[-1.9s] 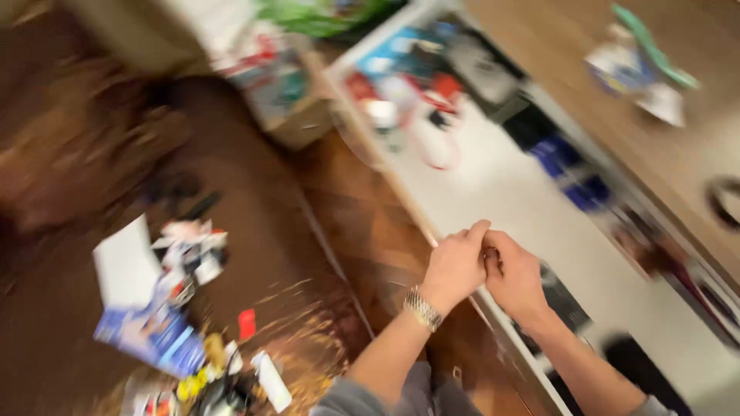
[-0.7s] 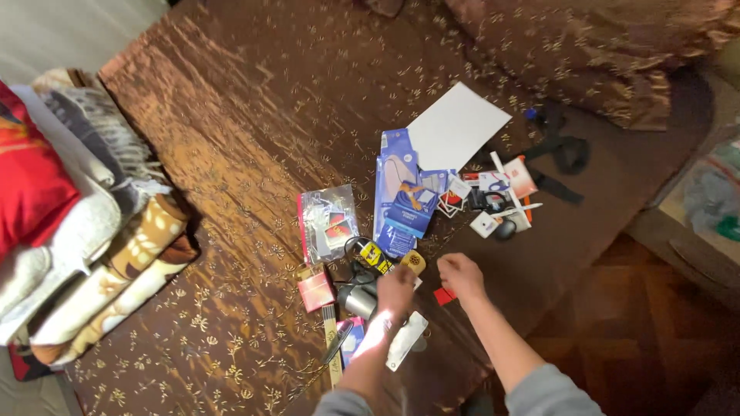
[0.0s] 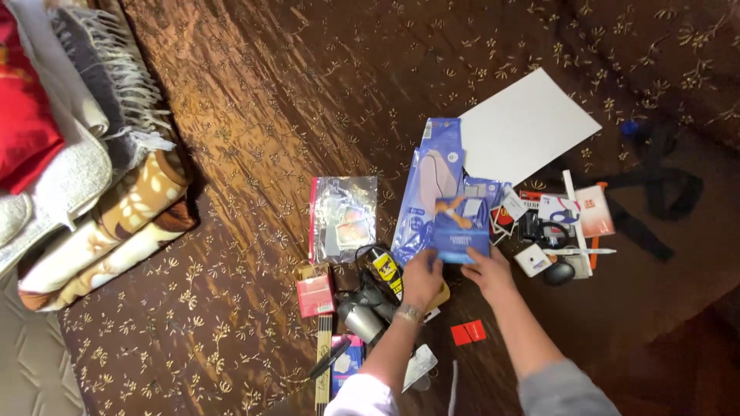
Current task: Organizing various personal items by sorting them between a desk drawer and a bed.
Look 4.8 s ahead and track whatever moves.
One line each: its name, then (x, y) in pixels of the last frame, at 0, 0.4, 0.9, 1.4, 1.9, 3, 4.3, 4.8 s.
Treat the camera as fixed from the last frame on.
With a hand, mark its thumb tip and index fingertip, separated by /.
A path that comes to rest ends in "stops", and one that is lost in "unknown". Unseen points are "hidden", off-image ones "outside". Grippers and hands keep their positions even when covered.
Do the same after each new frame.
stack of blue insole warmer packets: (430, 179) (437, 177) (439, 175) (428, 183) (428, 175) (475, 224) outside outside
small blue bandage box: (461, 229) (495, 266) stops
left hand: (439, 259)/(436, 252) (429, 216)/(418, 213) (446, 203)/(407, 212) (425, 208)/(412, 206) (437, 209)/(424, 203) (452, 206)/(457, 208) outside/(520, 394) outside
right hand: (466, 249)/(476, 246) (515, 278)/(531, 273) (446, 223)/(452, 222) (450, 210)/(450, 208) (427, 192)/(439, 192) (479, 186)/(488, 188) outside outside

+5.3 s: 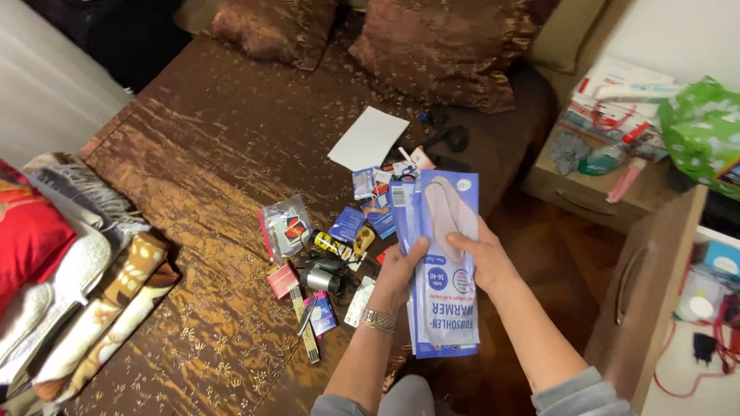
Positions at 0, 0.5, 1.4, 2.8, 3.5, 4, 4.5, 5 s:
stack of blue insole warmer packets: (444, 263) (431, 267) (460, 291) outside outside outside outside outside
black charger with red cable: (704, 347) (704, 347) (704, 347) (704, 347) (704, 347) (704, 347) (704, 347) (718, 356)
left hand: (432, 235)/(432, 245) (415, 236)/(412, 258) (470, 257)/(458, 259) outside (658, 413)/(652, 411) (640, 393)/(630, 388) (660, 407)/(665, 398) (703, 355)/(688, 350)
right hand: (440, 239)/(456, 209) (434, 254)/(448, 229) (448, 289)/(479, 249) outside/(649, 408) outside outside outside (673, 394)/(676, 392)

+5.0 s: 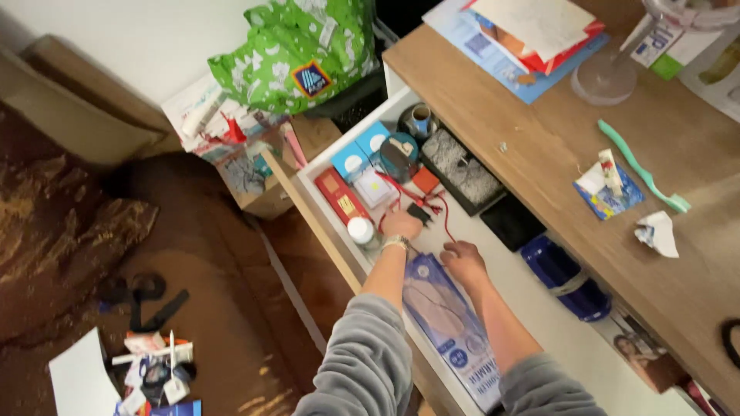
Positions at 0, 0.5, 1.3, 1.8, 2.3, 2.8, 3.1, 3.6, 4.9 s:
black charger with red cable: (419, 210) (415, 202) outside (176, 387) (186, 341) (118, 397) (142, 376) outside (116, 363)
left hand: (413, 222)/(411, 223) (422, 207)/(417, 191) (240, 346)/(241, 333) (132, 376)/(175, 344) (167, 368)/(181, 364) (126, 389)/(102, 352) (87, 351)/(125, 357) (43, 336)/(101, 352) (133, 369)/(150, 376)
right hand: (442, 255)/(444, 246) (466, 235)/(457, 217) outside outside/(200, 371) (195, 360)/(183, 329) (84, 402)/(97, 363) (68, 382)/(81, 366) outside (46, 368)/(45, 345)

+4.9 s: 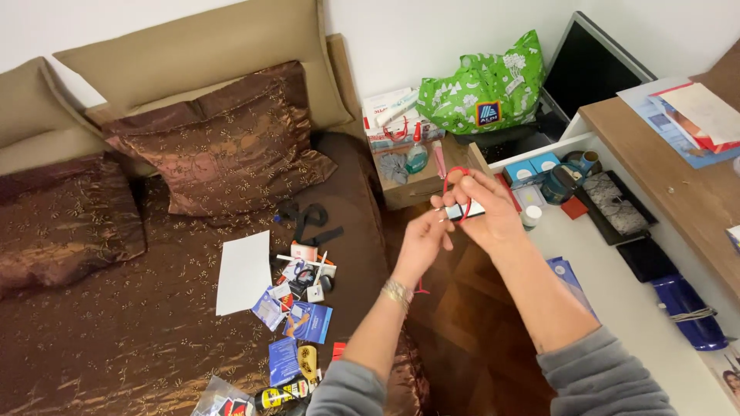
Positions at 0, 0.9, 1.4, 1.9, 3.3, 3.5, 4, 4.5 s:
black charger with red cable: (460, 203) (459, 198) (443, 223) (419, 225) (330, 256) (335, 247) (334, 240) (340, 224)
left hand: (446, 217)/(453, 225) (451, 227)/(454, 245) (435, 168)/(422, 183) (402, 169)/(400, 188) (312, 217)/(309, 229) (309, 219)/(319, 229) (306, 230)/(319, 240) (320, 252)/(330, 245)
right hand: (463, 182)/(451, 175) (466, 173)/(451, 171) (441, 206)/(423, 211) (416, 206)/(401, 213) (319, 250)/(320, 257) (332, 234)/(330, 245) (325, 221)/(326, 238) (331, 201)/(334, 213)

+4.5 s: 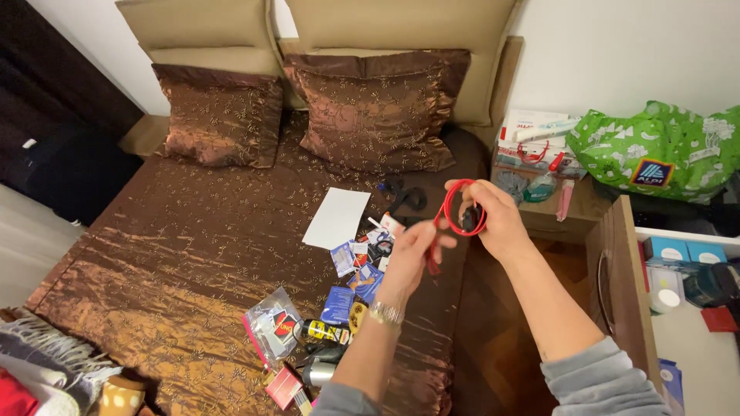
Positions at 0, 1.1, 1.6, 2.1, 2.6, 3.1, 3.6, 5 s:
black charger with red cable: (464, 209) (434, 223) (449, 208) (458, 209) (457, 213) (451, 219) (457, 218) (454, 242)
left hand: (432, 226)/(443, 224) (440, 273)/(437, 271) (451, 239)/(455, 231) (435, 208)/(419, 185) (439, 202)/(436, 213) (446, 206)/(449, 204) (439, 219)/(454, 181) (440, 229)/(443, 221)
right hand: (469, 185)/(465, 197) (431, 205)/(435, 210) (452, 196)/(454, 199) (468, 200)/(469, 211) (467, 200)/(464, 210) (461, 197)/(455, 203) (451, 204)/(447, 206) (451, 230)/(447, 222)

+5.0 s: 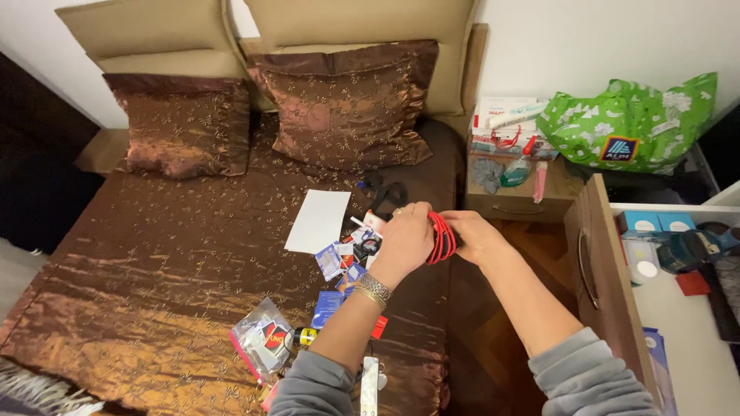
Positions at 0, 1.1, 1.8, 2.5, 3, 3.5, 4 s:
black charger with red cable: (441, 237) (443, 215) (457, 205) (486, 179) (516, 184) (508, 186) (492, 205)
left hand: (426, 225)/(428, 216) (424, 199)/(435, 201) (440, 198)/(443, 196) (478, 176)/(470, 168) (506, 185)/(506, 178) (504, 192)/(506, 188) (491, 206)/(490, 203)
right hand: (436, 224)/(431, 217) (436, 244)/(453, 226) (474, 211)/(470, 211) (504, 188)/(503, 186) (528, 191)/(527, 187) (514, 188)/(517, 194) (517, 213)/(515, 211)

